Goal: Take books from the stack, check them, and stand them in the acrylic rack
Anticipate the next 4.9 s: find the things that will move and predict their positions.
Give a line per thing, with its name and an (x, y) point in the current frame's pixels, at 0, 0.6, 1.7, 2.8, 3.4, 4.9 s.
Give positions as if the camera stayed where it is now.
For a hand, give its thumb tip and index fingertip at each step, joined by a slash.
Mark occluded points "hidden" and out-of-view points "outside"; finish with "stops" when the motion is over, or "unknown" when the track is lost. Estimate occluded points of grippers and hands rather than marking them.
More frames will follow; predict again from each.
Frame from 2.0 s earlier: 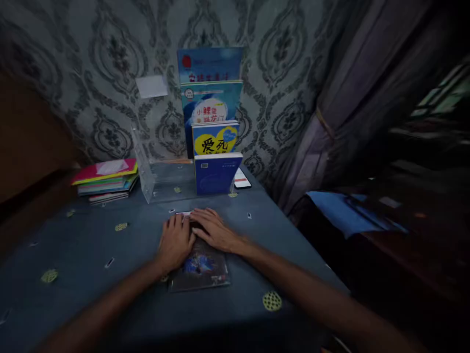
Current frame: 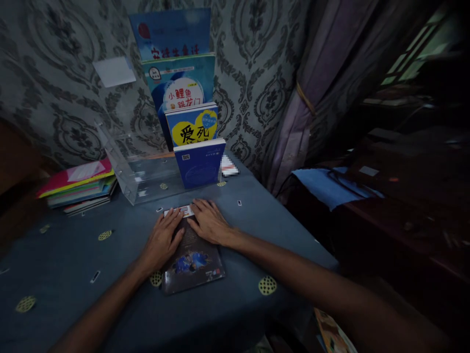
paperback with blue illustrated front and brown back: (189, 247) (190, 245) (195, 282) (178, 219) (186, 237) (185, 237)
left hand: (181, 228)/(184, 213) (187, 284)/(199, 246) (183, 345)/(208, 316) (153, 212)/(147, 200) (162, 227)/(164, 216) (165, 266)/(179, 247)
right hand: (188, 219)/(188, 206) (191, 218)/(188, 206) (200, 287)/(185, 256) (196, 217)/(194, 216) (195, 222)/(197, 221) (196, 203)/(187, 196)

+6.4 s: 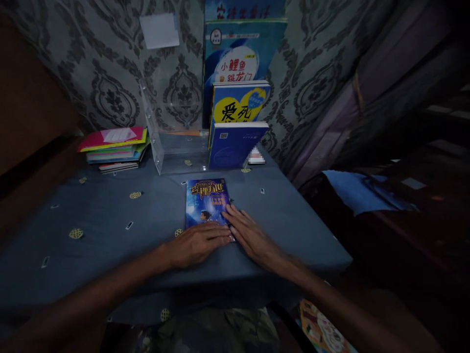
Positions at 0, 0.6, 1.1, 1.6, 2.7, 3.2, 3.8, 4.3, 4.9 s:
paperback with blue illustrated front and brown back: (209, 209) (209, 210) (206, 209) (206, 209) (207, 207) (208, 207) (196, 201) (194, 185) (200, 186)
left hand: (216, 243)/(233, 241) (199, 247)/(216, 240) (183, 236)/(193, 229) (187, 243)/(194, 223) (226, 253)/(231, 235) (224, 252)/(227, 240) (188, 229)/(205, 200) (187, 205)/(195, 182) (200, 200)/(205, 187)
right hand: (232, 229)/(219, 212) (236, 253)/(228, 230) (221, 271)/(211, 243) (214, 269)/(201, 252) (232, 198)/(227, 186) (232, 182)/(233, 178) (230, 185)/(223, 177) (212, 182)/(203, 174) (210, 178)/(203, 175)

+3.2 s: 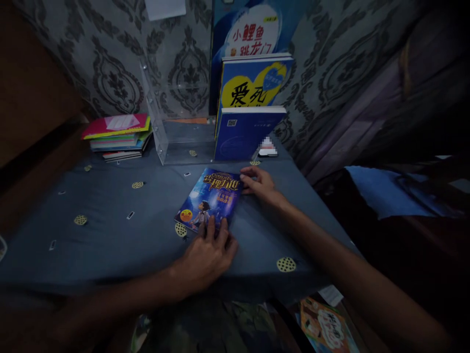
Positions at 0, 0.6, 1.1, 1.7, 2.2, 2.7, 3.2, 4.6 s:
paperback with blue illustrated front and brown back: (210, 201) (197, 195) (195, 178) (202, 180) (193, 185) (189, 204) stops
left hand: (224, 249)/(229, 237) (188, 223)/(207, 194) (185, 199)/(194, 174) (200, 194)/(207, 180) (174, 203)/(188, 191) (212, 205)/(207, 197) (213, 198)/(212, 198) (203, 218)/(204, 207)
right hand: (238, 175)/(240, 171) (234, 179)/(228, 169) (214, 175)/(206, 166) (213, 171)/(205, 167) (226, 165)/(215, 169) (227, 180)/(217, 181) (234, 175)/(226, 177) (226, 191)/(222, 197)

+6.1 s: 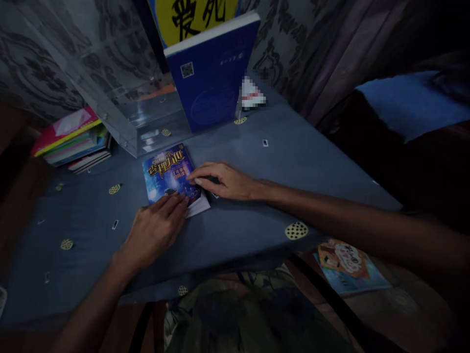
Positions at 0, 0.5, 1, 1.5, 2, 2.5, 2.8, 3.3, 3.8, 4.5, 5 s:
paperback with blue illustrated front and brown back: (174, 184) (171, 183) (170, 189) (183, 195) stops
left hand: (186, 211)/(190, 200) (190, 210)/(192, 198) (176, 158)/(179, 148) (178, 161)/(183, 150) (151, 177)/(159, 168) (181, 163)/(188, 154) (183, 162)/(189, 152) (183, 163)/(193, 151) (187, 162)/(196, 151) (190, 173)/(199, 159) (192, 176)/(201, 165)
right hand: (195, 180)/(183, 182) (211, 221)/(195, 214) (210, 219)/(191, 213) (193, 184)/(182, 182) (186, 175)/(178, 168) (190, 169)/(180, 156) (191, 168)/(182, 155) (193, 166)/(185, 159) (195, 168)/(187, 162) (199, 180)/(190, 173) (203, 188)/(191, 178)

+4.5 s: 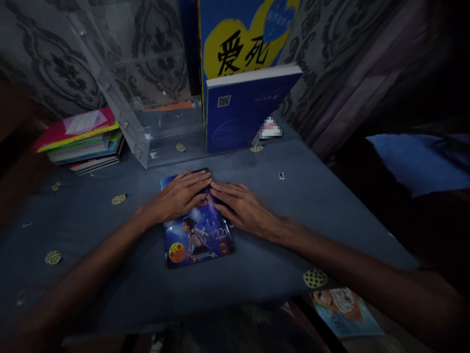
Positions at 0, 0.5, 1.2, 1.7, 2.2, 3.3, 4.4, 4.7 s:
paperback with blue illustrated front and brown back: (194, 217) (194, 217) (191, 218) (190, 220) (189, 220) (189, 220) (205, 216) (207, 222)
left hand: (205, 197)/(214, 182) (207, 201)/(216, 188) (212, 232)/(223, 215) (215, 255)/(229, 235) (216, 282)/(227, 251) (164, 248)/(166, 218) (163, 214)/(183, 208) (169, 222)/(191, 214)
right hand: (214, 205)/(204, 195) (217, 215)/(205, 202) (227, 244)/(212, 231) (236, 263)/(215, 251) (241, 271)/(216, 261) (217, 263)/(206, 227) (241, 195)/(223, 189) (242, 206)/(219, 203)

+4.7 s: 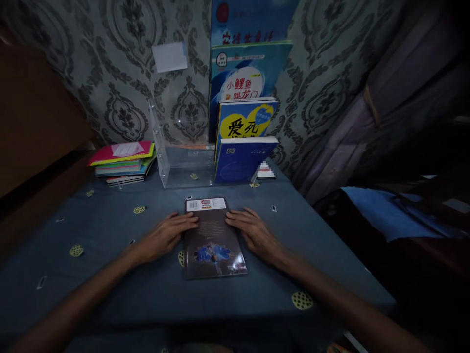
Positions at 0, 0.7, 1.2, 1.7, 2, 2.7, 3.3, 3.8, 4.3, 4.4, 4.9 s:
left hand: (181, 231)/(199, 228) (192, 216)/(199, 207) (200, 216)/(202, 206) (204, 215)/(204, 206) (207, 214)/(211, 204) (223, 214)/(229, 204) (223, 219)/(230, 213) (223, 235)/(234, 226) (227, 259)/(238, 247) (229, 268)/(240, 253) (226, 293)/(239, 275)
right hand: (241, 228)/(222, 222) (200, 221)/(194, 206) (202, 220)/(200, 204) (210, 218)/(204, 205) (222, 213)/(216, 202) (228, 212)/(222, 202) (232, 231)/(225, 217) (237, 250)/(226, 230) (244, 276)/(230, 252) (246, 279)/(232, 256) (249, 309)/(234, 287)

